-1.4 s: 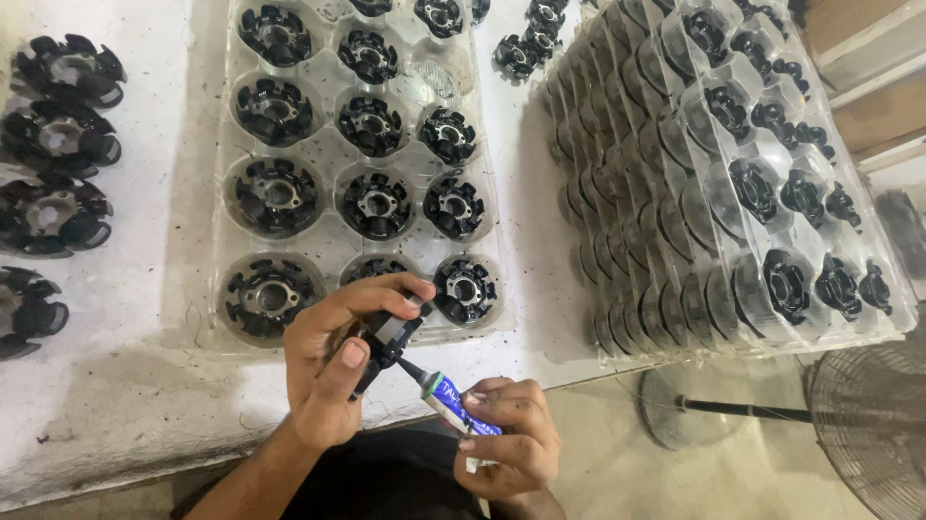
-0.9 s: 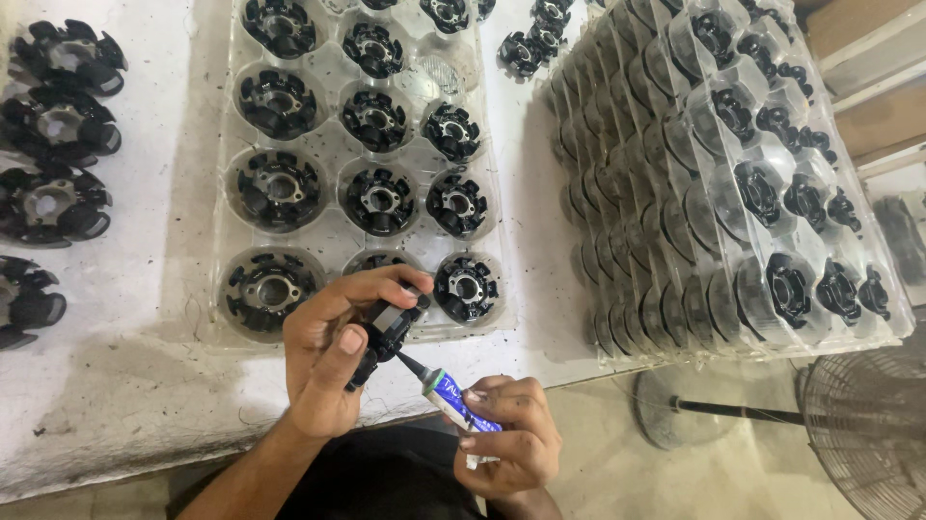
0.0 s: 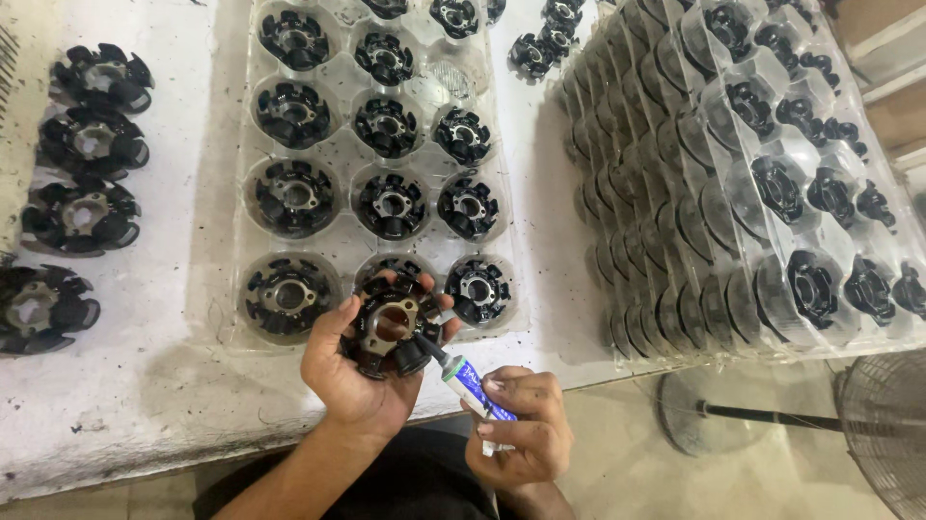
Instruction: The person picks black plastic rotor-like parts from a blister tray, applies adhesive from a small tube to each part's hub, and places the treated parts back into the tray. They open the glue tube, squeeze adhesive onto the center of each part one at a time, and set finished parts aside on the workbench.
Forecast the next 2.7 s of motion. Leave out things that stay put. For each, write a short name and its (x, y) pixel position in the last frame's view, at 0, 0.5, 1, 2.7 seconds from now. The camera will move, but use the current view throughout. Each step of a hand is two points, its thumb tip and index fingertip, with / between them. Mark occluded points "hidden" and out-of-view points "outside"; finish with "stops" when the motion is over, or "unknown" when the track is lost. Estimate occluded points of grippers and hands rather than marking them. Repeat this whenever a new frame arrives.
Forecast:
black rotor-like part with metal hub: (391, 325) (392, 323) (392, 298) (451, 80)
blue and white glue tube: (472, 387) (476, 391) (504, 392) (474, 385)
left hand: (348, 300)/(390, 279) (348, 298)/(391, 280) (345, 270)/(395, 257) (386, 32)/(377, 15)
right hand: (479, 402)/(492, 420) (486, 408)/(498, 423) (497, 394)/(527, 419) (475, 391)/(494, 409)

